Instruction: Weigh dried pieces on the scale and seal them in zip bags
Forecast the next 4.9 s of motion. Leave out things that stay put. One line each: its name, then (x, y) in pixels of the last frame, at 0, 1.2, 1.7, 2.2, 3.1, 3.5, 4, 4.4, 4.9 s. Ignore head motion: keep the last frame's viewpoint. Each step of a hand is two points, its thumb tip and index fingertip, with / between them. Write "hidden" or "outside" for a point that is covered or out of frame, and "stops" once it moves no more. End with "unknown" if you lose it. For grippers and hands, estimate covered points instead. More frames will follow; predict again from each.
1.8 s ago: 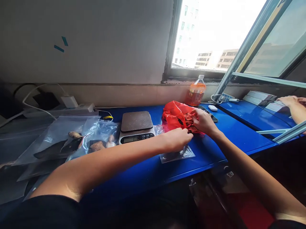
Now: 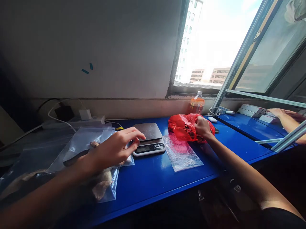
left hand: (139, 142)/(145, 141) (123, 144)/(127, 144) (123, 144)/(126, 144) (124, 145)/(127, 145) (127, 149)/(130, 143) (131, 158)/(130, 142) stops
right hand: (194, 123)/(195, 123) (177, 110)/(176, 115) (189, 125)/(190, 128) (184, 127)/(182, 126) (187, 118)/(194, 127) (180, 123)/(185, 122) (191, 131)/(189, 126) unknown

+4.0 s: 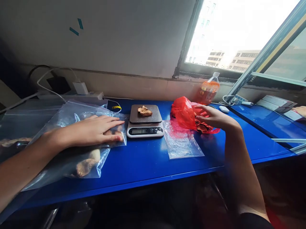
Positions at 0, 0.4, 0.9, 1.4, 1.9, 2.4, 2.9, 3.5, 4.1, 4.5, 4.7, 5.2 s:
small curled dried piece: hidden hidden (186, 86) (151, 112) (155, 115) (152, 116) (152, 116) (152, 116) (152, 116) (152, 116) (152, 116) (197, 111)

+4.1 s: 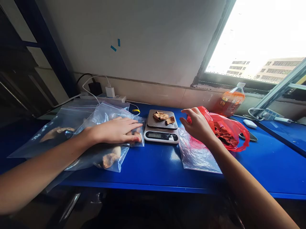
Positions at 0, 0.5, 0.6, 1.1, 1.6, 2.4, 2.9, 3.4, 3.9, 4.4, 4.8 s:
red plastic bag: (219, 128) (219, 128) (219, 128) (219, 128) (209, 126) (209, 126) (208, 125) (211, 125) (217, 125) stops
small curled dried piece: (170, 121) (170, 121) (170, 121) (221, 120) hidden hidden hidden hidden hidden hidden hidden
small dark dried piece: hidden hidden hidden hidden hidden hidden hidden hidden (233, 99) (170, 122) (172, 121)
right hand: (182, 119)/(181, 113) (176, 119)/(177, 117) (174, 116)/(177, 115) (220, 117)/(215, 117) (213, 121)/(211, 121) unknown

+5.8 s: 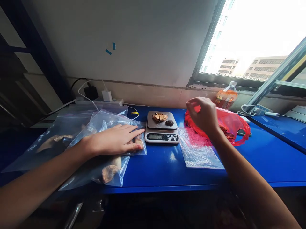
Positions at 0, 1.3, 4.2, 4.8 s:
red plastic bag: (221, 125) (221, 125) (221, 125) (213, 123)
right hand: (188, 105)/(188, 107) (183, 132)/(183, 131) (226, 106)/(221, 105) unknown

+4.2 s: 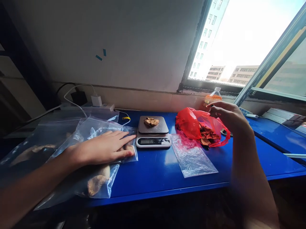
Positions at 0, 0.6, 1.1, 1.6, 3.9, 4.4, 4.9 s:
oblong brown dried piece: hidden hidden (203, 115) (211, 108) (158, 127) stops

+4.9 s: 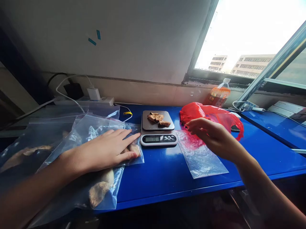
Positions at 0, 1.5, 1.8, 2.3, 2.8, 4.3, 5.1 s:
clear zip bag: (201, 156) (200, 174) (141, 190) (146, 196) (157, 199) (147, 200) (137, 204)
large tan dried piece: (155, 117) (155, 117) (155, 117) (155, 117) (155, 117) (153, 118) (150, 138)
oblong brown dried piece: (164, 124) (164, 124) (164, 124) (164, 124) (164, 124) (156, 216) (150, 214)
left hand: (136, 152)/(139, 134) (141, 136)/(144, 117) (143, 142)/(145, 139) (140, 147)/(142, 151) (142, 150)/(138, 162) (139, 156)/(142, 163) (139, 146)/(140, 150)
right hand: (190, 130)/(184, 127) (187, 131)/(191, 135) (149, 138)/(149, 144) (149, 152)/(154, 155) (147, 150)/(153, 154) (155, 129)/(153, 116) (150, 137)/(151, 134)

